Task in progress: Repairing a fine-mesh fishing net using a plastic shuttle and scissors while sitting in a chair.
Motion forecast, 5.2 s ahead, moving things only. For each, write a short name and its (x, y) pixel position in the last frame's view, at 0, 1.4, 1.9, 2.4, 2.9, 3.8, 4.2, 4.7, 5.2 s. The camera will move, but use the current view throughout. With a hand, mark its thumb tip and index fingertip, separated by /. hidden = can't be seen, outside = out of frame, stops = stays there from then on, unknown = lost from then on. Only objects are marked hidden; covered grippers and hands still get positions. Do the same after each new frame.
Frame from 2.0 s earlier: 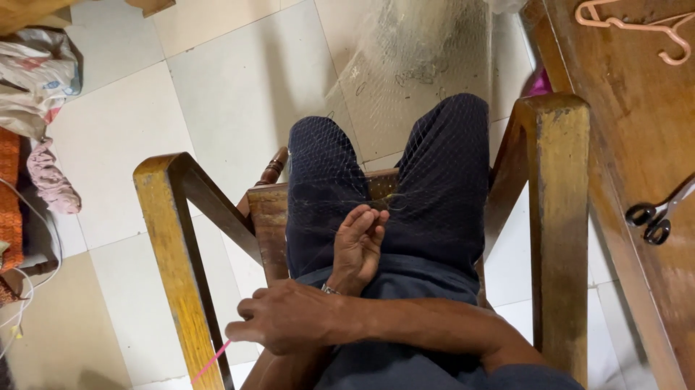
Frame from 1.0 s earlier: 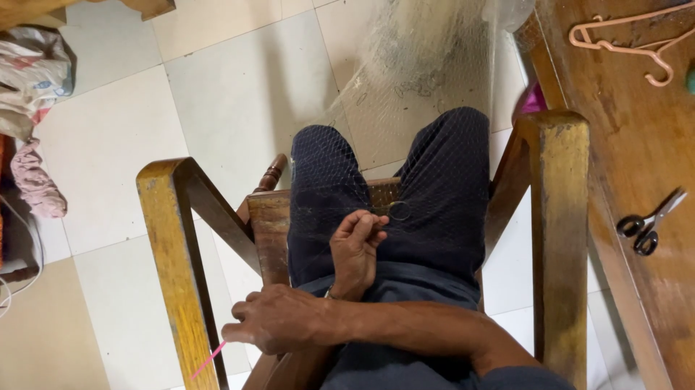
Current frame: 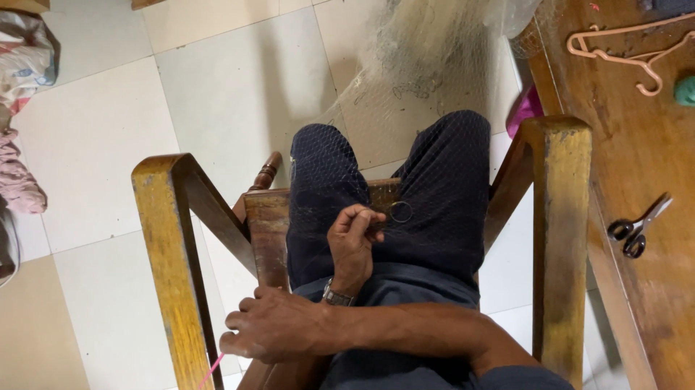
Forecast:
pink plastic netting shuttle: (214, 366) (383, 195) (358, 184) (349, 178) (270, 358) (272, 383) (314, 381) (409, 344) hidden
left hand: (368, 213)/(372, 214) (371, 199)/(369, 198) (371, 195)/(369, 194) (373, 196)/(372, 199) (378, 203)/(377, 206) (384, 223)/(385, 221) (383, 220)/(379, 209) (393, 221)/(391, 214) (383, 224)/(376, 215)
right hand: (239, 341)/(235, 340) (405, 200)/(400, 196) (383, 189)/(374, 176) (364, 189)/(359, 175) (289, 326)/(279, 337) (281, 385)/(261, 385) (328, 376)/(313, 379) (425, 347)/(418, 348) outside

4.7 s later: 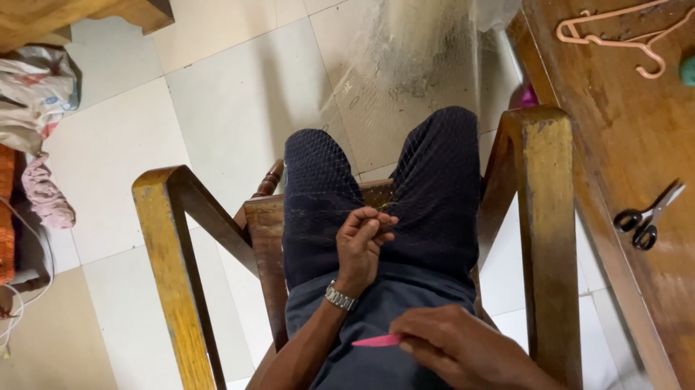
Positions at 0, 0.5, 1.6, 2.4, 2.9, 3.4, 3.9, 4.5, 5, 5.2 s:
pink plastic netting shuttle: (380, 340) hidden (309, 147) (379, 207) (354, 194) (265, 226) (236, 282) (195, 364) (222, 305) (346, 159)
fine-mesh fishing net: (399, 105) (396, 104) (391, 100) (385, 101) (382, 97) (382, 95) (364, 95) (359, 91) (376, 87) (363, 89)
left hand: (377, 221)/(375, 214) (368, 224)/(361, 215) (357, 213)/(363, 212) (351, 206)/(361, 208) (358, 202)/(366, 203) (343, 201)/(346, 197) (354, 222)/(344, 209) (332, 199)/(325, 202) (362, 214)/(358, 222) (377, 219)/(373, 220)
right hand: (395, 343)/(390, 344) outside (325, 161)/(315, 160) (399, 210)/(394, 207) (374, 203)/(364, 193) (292, 214)/(283, 214) (238, 372)/(233, 373) (208, 360)/(202, 353) (271, 288)/(246, 285) (365, 160)/(368, 160)

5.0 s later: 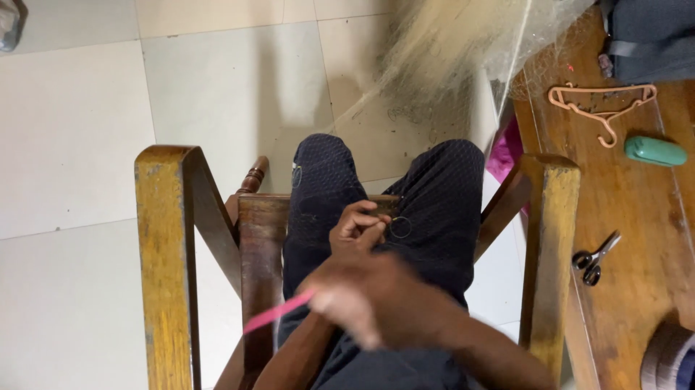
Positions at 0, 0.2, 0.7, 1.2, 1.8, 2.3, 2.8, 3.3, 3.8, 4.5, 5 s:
pink plastic netting shuttle: (280, 310) (394, 173) (384, 195) (370, 205) (231, 244) (224, 307) (224, 314) (220, 315) (247, 289) (390, 218) (374, 209)
fine-mesh fishing net: (413, 108) (407, 108) (405, 109) (396, 108) (413, 117) (414, 124) (416, 126) (416, 125) (411, 122) stops
left hand: (376, 227)/(372, 235) (397, 234)/(395, 235) (401, 235)/(399, 238) (402, 237)/(399, 240) (360, 227)/(355, 224) (355, 227)/(353, 222) (360, 228)/(360, 220) (360, 226)/(361, 221) (359, 222)/(360, 222) (365, 218)/(366, 221) (371, 215)/(371, 217)
right hand: (332, 295)/(312, 289) (415, 176)/(415, 177) (400, 190)/(404, 193) (381, 195)/(384, 195) (257, 238)/(256, 242) (254, 281)/(251, 291) (255, 287)/(250, 299) (251, 289)/(243, 300) (283, 248)/(280, 256) (414, 220)/(406, 218) (396, 218)/(389, 207)

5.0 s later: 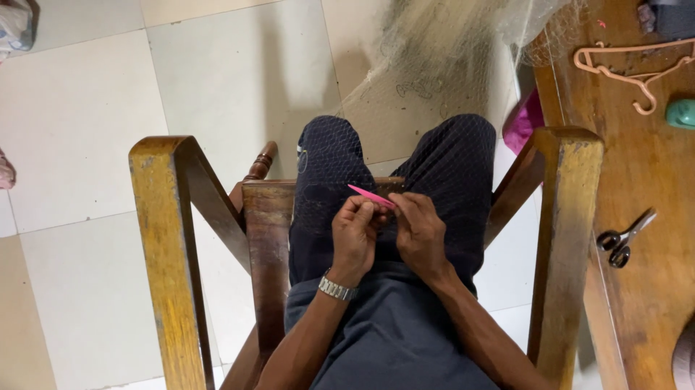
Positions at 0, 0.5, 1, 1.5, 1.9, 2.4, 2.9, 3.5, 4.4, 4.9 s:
pink plastic netting shuttle: (374, 197) (348, 174) (267, 372) (215, 369) (212, 370) (203, 367) (332, 173) (368, 204) (246, 375) (231, 370)
left hand: (373, 202)/(373, 204) (376, 198)/(380, 201) (368, 217)/(370, 223) (364, 230)/(365, 228) (360, 233)/(354, 225) (363, 229)/(356, 224) (354, 209)/(362, 211) (354, 206)/(364, 213) (346, 213)/(355, 213) (355, 206)/(339, 205)
right hand: (397, 205)/(389, 194) (356, 183)/(361, 181) (286, 362)/(270, 353) (250, 358)/(237, 349) (247, 358)/(232, 348) (241, 353)/(224, 342) (361, 183)/(340, 181) (388, 198)/(383, 200) (273, 339)/(261, 351) (249, 351)/(245, 352)

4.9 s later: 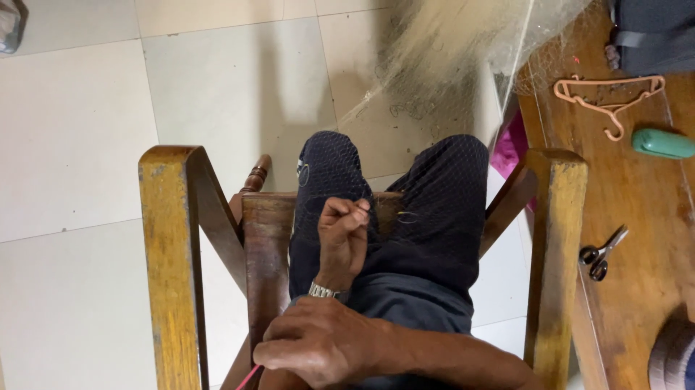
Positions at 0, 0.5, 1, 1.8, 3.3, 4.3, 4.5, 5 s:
pink plastic netting shuttle: (250, 376) (236, 361) (362, 188) (373, 195) (231, 266) (221, 272) (225, 276) (368, 200)
left hand: (362, 216)/(346, 215) (374, 224)/(361, 221) (385, 231)/(380, 233) (397, 226)/(394, 229) (344, 222)/(340, 217) (351, 215)/(351, 214) (353, 215)/(351, 215) (356, 209)/(357, 214)
right hand: (268, 356)/(263, 358) (270, 330)/(259, 337) (390, 193)/(378, 196) (381, 185)/(394, 191) (259, 250)/(258, 258) (246, 252)/(248, 259) (249, 259)/(250, 265) (394, 201)/(384, 194)

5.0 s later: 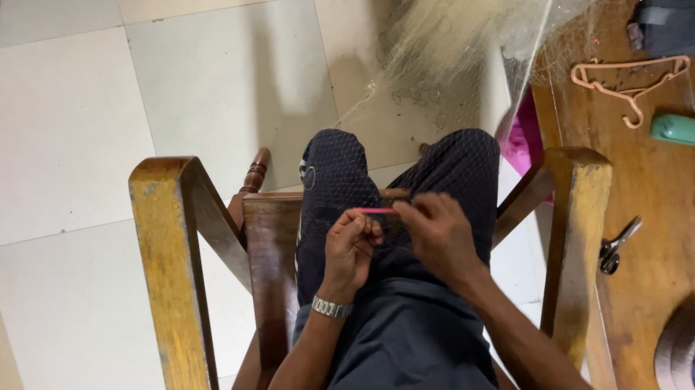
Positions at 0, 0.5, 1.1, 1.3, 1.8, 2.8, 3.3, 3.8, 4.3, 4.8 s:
pink plastic netting shuttle: (377, 210) (387, 225) (356, 188) (354, 193) (267, 282) (395, 217) (356, 218) (273, 339) (336, 329) (390, 264)
left hand: (363, 218)/(364, 223) (365, 220)/(364, 222) (373, 217)/(376, 223) (379, 216)/(381, 223) (368, 221)/(370, 226) (363, 215)/(376, 227) (363, 219)/(373, 225) (356, 219)/(372, 226) (373, 237)/(365, 226) (350, 226)/(349, 215)
right hand: (404, 212)/(393, 204) (410, 232)/(404, 226) (365, 208)/(368, 189) (361, 205)/(364, 200) (297, 271)/(286, 269) (421, 211)/(413, 213) (385, 223)/(374, 214) (300, 311)/(294, 311) (365, 308)/(351, 315) (407, 259)/(401, 256)

